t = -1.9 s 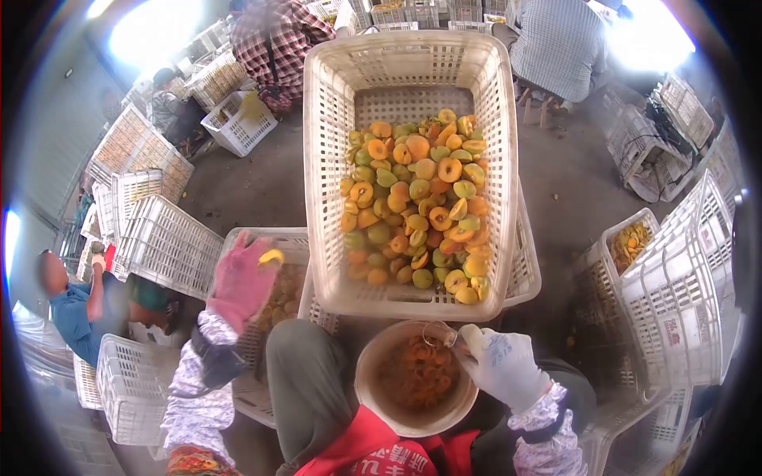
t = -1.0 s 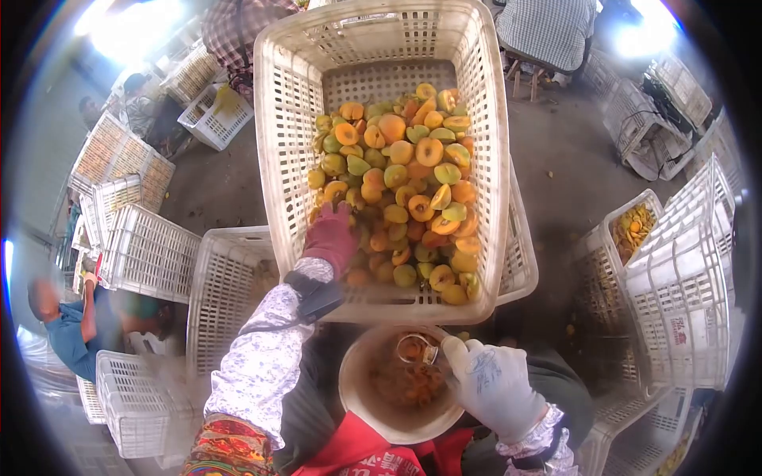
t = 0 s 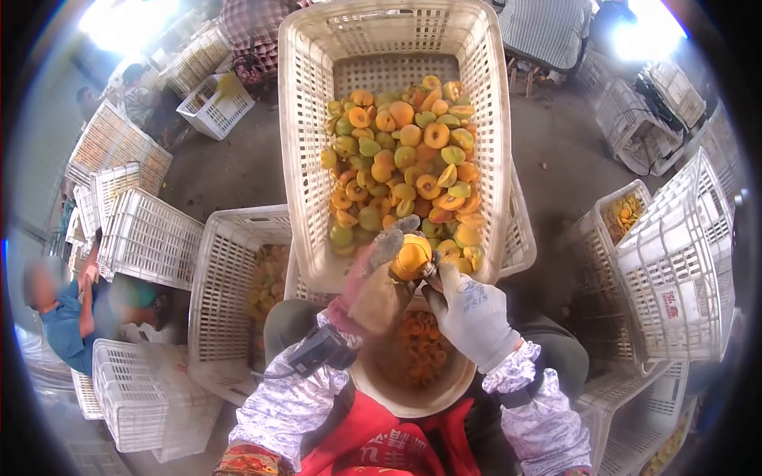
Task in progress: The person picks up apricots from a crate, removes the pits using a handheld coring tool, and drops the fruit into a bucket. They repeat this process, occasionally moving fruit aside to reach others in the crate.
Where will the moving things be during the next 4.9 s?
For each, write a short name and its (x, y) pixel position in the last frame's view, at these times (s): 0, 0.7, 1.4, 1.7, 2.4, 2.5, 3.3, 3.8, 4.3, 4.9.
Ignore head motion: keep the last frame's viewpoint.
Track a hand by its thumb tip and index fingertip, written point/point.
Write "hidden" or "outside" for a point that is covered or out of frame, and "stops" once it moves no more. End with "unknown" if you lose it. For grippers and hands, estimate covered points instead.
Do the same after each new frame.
metal loop coring tool: (429, 271) (423, 274) (409, 279) (418, 272) (415, 281) (416, 281) (425, 320) (422, 341) (438, 350) (458, 298)
orange apricot half: (412, 256) (404, 258) (400, 256) (404, 250) (411, 261) (411, 261) (326, 237) hidden hidden hidden
left hand: (419, 271)/(412, 228) (388, 241)/(407, 232) (387, 237)/(402, 234) (403, 242)/(407, 228) (397, 235)/(416, 237) (397, 233)/(417, 236) (287, 226)/(308, 208) (319, 339)/(313, 296) (443, 255)/(438, 230) (407, 246)/(413, 234)
right hand: (434, 292)/(444, 275) (431, 298)/(439, 274) (397, 307)/(394, 284) (414, 293)/(419, 265) (411, 311)/(415, 288) (412, 310)/(417, 291) (434, 335)/(447, 321) (429, 360)/(440, 344) (444, 363)/(443, 345) (461, 316)/(473, 310)

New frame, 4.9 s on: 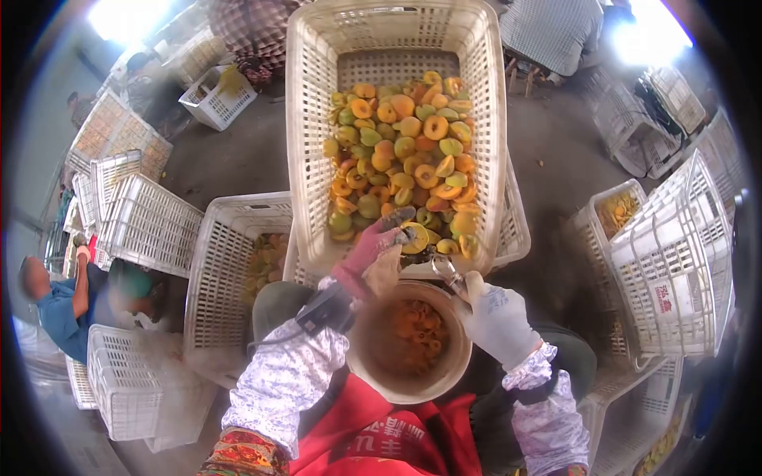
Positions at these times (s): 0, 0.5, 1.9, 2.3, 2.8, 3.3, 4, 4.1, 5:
metal loop coring tool: (454, 280) (430, 269) (417, 330) (499, 251) (529, 215) (425, 262) (398, 261) (391, 269) (389, 327)
yellow apricot half: (413, 238) (410, 260) (279, 256) hidden hidden hidden hidden hidden hidden
yellow-orange apricot half: (468, 246) (468, 246) (468, 246) (468, 246) (466, 242) (401, 249) (375, 243) (374, 245) (368, 297)
left hand: (405, 231)/(411, 220) (398, 240)/(416, 236) (275, 249)/(267, 225) (437, 260)/(438, 236) (460, 246)/(461, 230) (416, 262)/(416, 240) (354, 213)/(371, 220) (352, 216)/(369, 222) (358, 263)/(371, 271)
right hand: (457, 298)/(469, 292) (445, 291)/(445, 268) (425, 340)/(434, 332) (494, 266)/(504, 255) (514, 239)/(526, 227) (441, 283)/(442, 264) (407, 288)/(408, 264) (403, 290)/(404, 269) (396, 347)/(386, 342)

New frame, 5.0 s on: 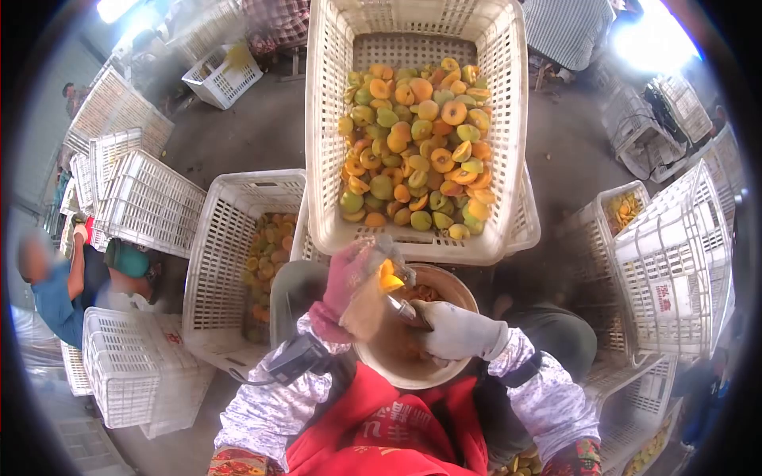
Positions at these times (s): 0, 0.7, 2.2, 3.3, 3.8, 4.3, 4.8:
metal loop coring tool: (405, 309) (424, 326) (443, 252) (428, 257) (413, 262) (408, 269) (412, 274)
yellow-green apricot half: hidden hidden (423, 238) (415, 241) (406, 236) (401, 243) (403, 241)
left hand: (381, 242)/(392, 251) (248, 218)/(248, 208) (421, 253)/(438, 221) (393, 200)/(426, 215) (384, 194)/(415, 199) (392, 196)/(422, 214) (399, 197)/(430, 219)
right hand: (412, 330)/(401, 325) (437, 343)/(446, 327) (450, 273)/(462, 253) (432, 282)/(439, 253) (413, 285)/(409, 265) (399, 293)/(399, 302) (403, 300)/(411, 313)

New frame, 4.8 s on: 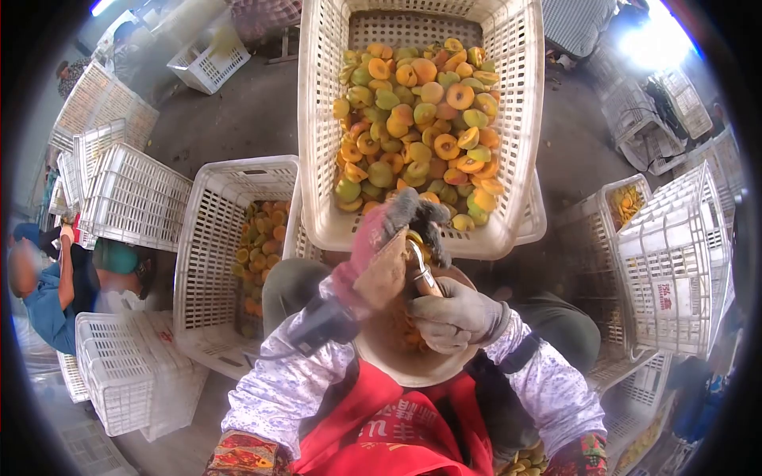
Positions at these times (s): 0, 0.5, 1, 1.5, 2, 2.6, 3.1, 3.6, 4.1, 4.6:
metal loop coring tool: (423, 277) (432, 296) (474, 271) (548, 227) (556, 227) (529, 233) (462, 249) (441, 252) (431, 246) (433, 268)
yellow-green apricot half: (414, 243) (358, 226) hidden hidden hidden hidden hidden hidden hidden hidden
pale yellow-green apricot half: hidden hidden hidden hidden hidden (384, 158) (446, 229) (425, 239) (427, 230) (426, 249)
left hand: (411, 193)/(443, 217) (331, 207)/(366, 180) (338, 224)/(334, 191) (431, 209)/(431, 189) (315, 211)/(310, 164) (388, 172)/(386, 148) (426, 218)/(440, 196) (434, 257)/(429, 209) (406, 197)/(441, 207) (435, 207)/(448, 233)
right hand: (414, 307)/(422, 321) (428, 323)/(431, 318) (469, 296)/(484, 286) (533, 247)/(544, 240) (538, 247)/(548, 241) (520, 254)/(535, 247) (461, 271)/(478, 258) (445, 274)/(457, 255) (433, 279)/(443, 251) (440, 291)/(447, 260)

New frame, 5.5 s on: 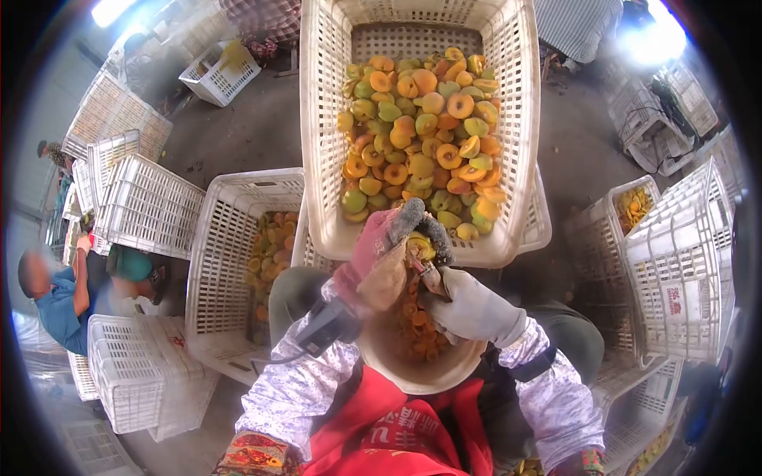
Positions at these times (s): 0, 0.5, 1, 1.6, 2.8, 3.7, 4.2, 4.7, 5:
metal loop coring tool: (426, 273) (422, 283) (436, 325) (456, 311) (439, 247) (431, 316) (465, 301) (468, 249) (452, 250)
pale yellow-green apricot half: (420, 248) (426, 256) (271, 243) hidden hidden hidden hidden hidden hidden
orange apricot half: hidden hidden hidden hidden (431, 226) (333, 223) hidden hidden hidden
green apricot half: hidden hidden hidden hidden hidden hidden (429, 190) (433, 220) (431, 235)
left hand: (406, 220)/(422, 230) (420, 200)/(442, 236) (255, 223)/(267, 217) (433, 175)/(426, 151) (415, 195)/(441, 208) (294, 193)/(335, 203) (418, 186)/(411, 165) (409, 206)/(421, 198) (426, 241)/(434, 233)
right hand: (425, 290)/(427, 298) (416, 310)/(421, 324) (442, 337)/(453, 324) (461, 319)/(473, 314) (441, 278)/(456, 248) (437, 346)/(437, 328) (470, 319)/(484, 307) (476, 274)/(487, 258) (456, 278)/(470, 249)

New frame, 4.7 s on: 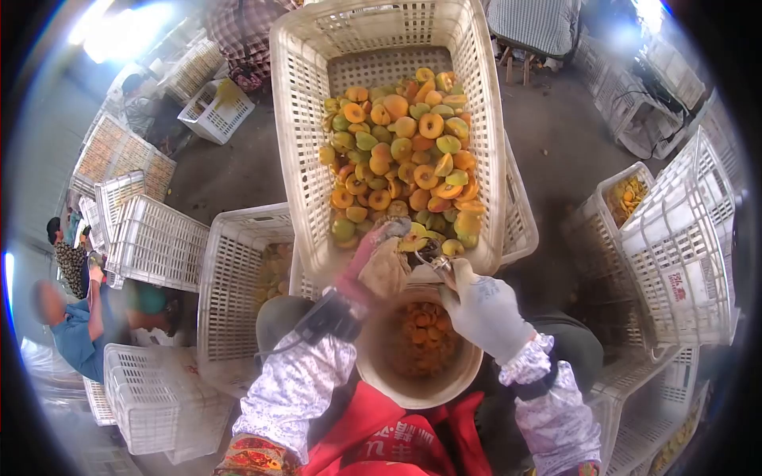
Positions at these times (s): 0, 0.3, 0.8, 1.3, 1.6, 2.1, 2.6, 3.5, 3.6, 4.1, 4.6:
metal loop coring tool: (439, 264) (426, 267) (410, 274) (404, 277) (408, 279) (411, 273) (407, 265) (423, 269) (421, 272) (405, 278) (406, 280)
green apricot half: (413, 240) (409, 254) (392, 256) (387, 258) (389, 260) (391, 254) (388, 247) (399, 257) (406, 259) (393, 259) (393, 261)
left hand: (388, 229)/(399, 220) (403, 261)/(412, 252) (366, 219)/(390, 227) (368, 224)/(385, 230) (374, 220)/(390, 229) (376, 224)/(399, 219) (383, 247)/(398, 225) (378, 227)/(408, 232) (381, 238)/(405, 236) (380, 234)/(398, 217) (377, 232)/(393, 218)
right hand: (450, 288)/(460, 272) (432, 293)/(443, 264) (415, 303)/(420, 281) (405, 305)/(411, 290) (408, 301)/(410, 285) (415, 300)/(414, 281) (405, 302)/(407, 294) (432, 291)/(438, 268) (431, 296)/(433, 266) (406, 304)/(401, 276) (403, 307)/(398, 287)

